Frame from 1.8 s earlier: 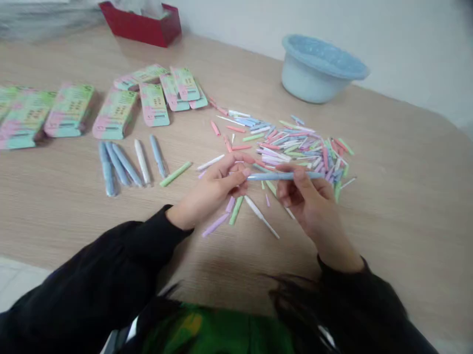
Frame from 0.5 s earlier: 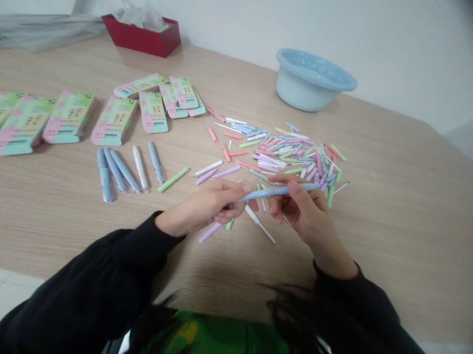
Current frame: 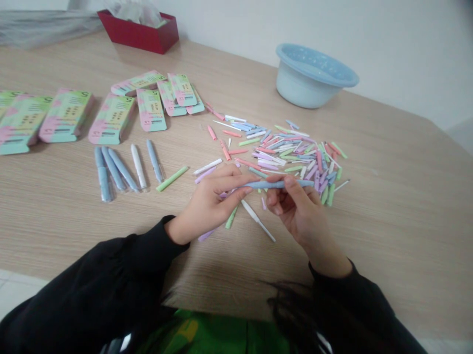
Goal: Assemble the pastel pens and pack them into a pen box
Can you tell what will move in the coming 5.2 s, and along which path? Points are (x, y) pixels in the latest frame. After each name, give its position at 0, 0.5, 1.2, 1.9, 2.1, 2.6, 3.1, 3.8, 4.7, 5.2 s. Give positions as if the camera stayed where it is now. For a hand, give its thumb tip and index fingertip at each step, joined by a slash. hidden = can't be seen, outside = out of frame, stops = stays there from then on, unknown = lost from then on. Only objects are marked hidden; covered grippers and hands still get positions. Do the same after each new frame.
blue pen with refill: (275, 184) (272, 189) (267, 191) (267, 184) (265, 193) (267, 187) (267, 188) (284, 191) (314, 184) (332, 188)
blue pen barrel: hidden hidden hidden hidden hidden hidden hidden hidden (259, 202) (254, 215)
left hand: (253, 191)/(264, 184) (263, 202)/(264, 214) (251, 201)/(252, 200) (256, 195)/(262, 200) (255, 192)/(263, 209) (251, 197)/(253, 199) (256, 191)/(248, 209) (268, 208)/(271, 211) (263, 209)/(264, 219) (258, 217)/(265, 228)
right hand: (285, 175)/(268, 182) (278, 179)/(276, 186) (270, 179)/(268, 188) (275, 171)/(271, 180) (276, 180)/(271, 189) (274, 177)/(270, 184) (275, 175)/(270, 185) (289, 180)/(280, 193) (324, 166)/(307, 182) unknown

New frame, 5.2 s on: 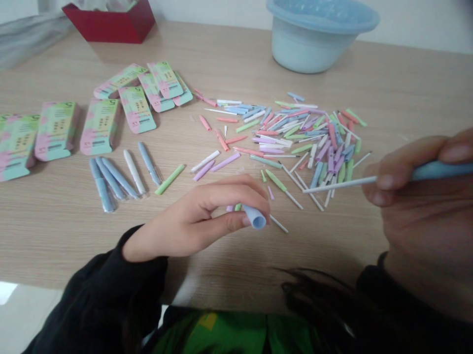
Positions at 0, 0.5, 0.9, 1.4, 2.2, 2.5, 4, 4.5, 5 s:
blue pen with refill: (354, 171) (381, 173) (356, 171) (351, 169) (359, 158) (334, 160) (370, 165) (301, 187) (295, 188)
blue pen barrel: (253, 216) (249, 176) (233, 165) (242, 179) (272, 215) (276, 223) (275, 206) hidden hidden
left hand: (258, 218)/(269, 230) (256, 198)/(269, 180) (249, 199)/(261, 166) (252, 222)/(273, 162) (273, 246)/(290, 221) (269, 249)/(290, 233) (270, 221)/(285, 208) (275, 211)/(281, 218) (273, 209)/(282, 209)

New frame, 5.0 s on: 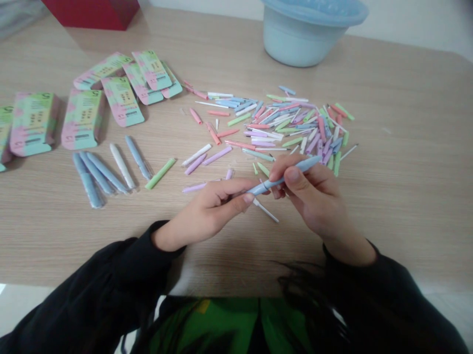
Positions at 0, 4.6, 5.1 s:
blue pen with refill: (281, 177) (240, 69) (240, 69)
blue pen barrel with clip: hidden (225, 114) (181, 183)
right hand: (287, 170)/(273, 186) (233, 114)/(235, 113) (183, 163)/(187, 171)

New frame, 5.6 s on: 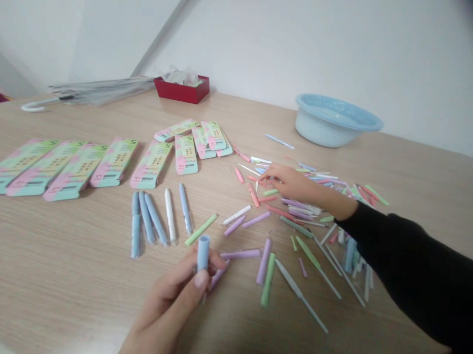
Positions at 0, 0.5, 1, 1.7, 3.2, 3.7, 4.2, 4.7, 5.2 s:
blue pen barrel with clip: (202, 258) (190, 206) (237, 233) (195, 264) hidden hidden (143, 283) (198, 304) (229, 324)
small white pen plunger: (256, 186) (256, 186) (256, 187) (255, 188) hidden hidden (194, 252) (258, 291) (293, 315)
thin pale pen push rod: (227, 169) (227, 169) (227, 169) (227, 169) (227, 169) (228, 172) (242, 196) (296, 292) (316, 317)
left hand: (200, 271)/(212, 274) (191, 198)/(203, 189) (228, 243)/(247, 223) (212, 259)/(209, 279) unknown
right hand: (265, 182)/(255, 184) (261, 186)/(253, 188) (270, 204)/(251, 196) (260, 185)/(254, 190) (227, 168)/(230, 165) (226, 170)/(228, 166) (225, 173)/(225, 179) (303, 306)/(305, 309) (323, 326)/(324, 333)

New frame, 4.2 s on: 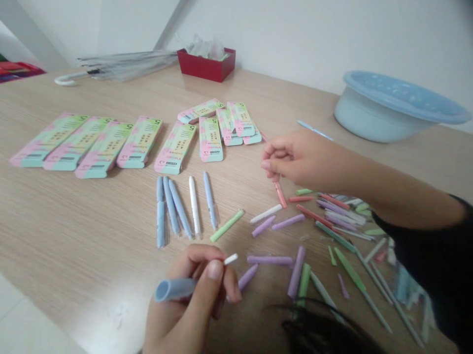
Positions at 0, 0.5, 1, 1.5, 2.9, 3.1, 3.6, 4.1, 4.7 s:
blue pen barrel with clip: (176, 289) (252, 353) outside outside (335, 322) (337, 322) outside outside outside
small white pen plunger: (231, 260) (331, 342) outside outside outside outside outside outside hidden
thin pale pen push rod: (279, 194) outside outside outside hidden hidden outside hidden hidden
left hand: (220, 254)/(220, 267) (326, 346)/(313, 345) outside outside outside/(364, 330) outside/(358, 327) outside outside outside
right hand: (262, 164)/(262, 172) outside outside outside outside outside outside/(472, 326) outside/(416, 347) outside/(414, 344)

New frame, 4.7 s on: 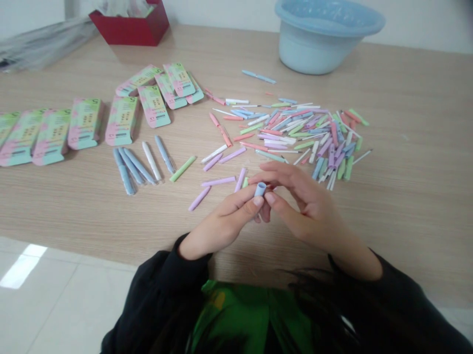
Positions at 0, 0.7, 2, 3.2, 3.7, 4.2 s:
blue pen barrel with clip: (259, 193) (248, 144) (235, 201) (240, 204) (245, 211) (244, 207)
white pen refill: hidden hidden hidden (312, 157) (281, 187) (261, 192)
left hand: (268, 197)/(269, 218) (280, 146)/(288, 170) (240, 206)/(246, 212) (245, 207)/(251, 214) (254, 215)/(257, 222) (253, 214)/(264, 210)
right hand: (268, 197)/(255, 174) (280, 188)/(276, 183) (260, 202)/(270, 208) (302, 154)/(301, 163) (262, 199)/(257, 206) (260, 195)/(272, 221)

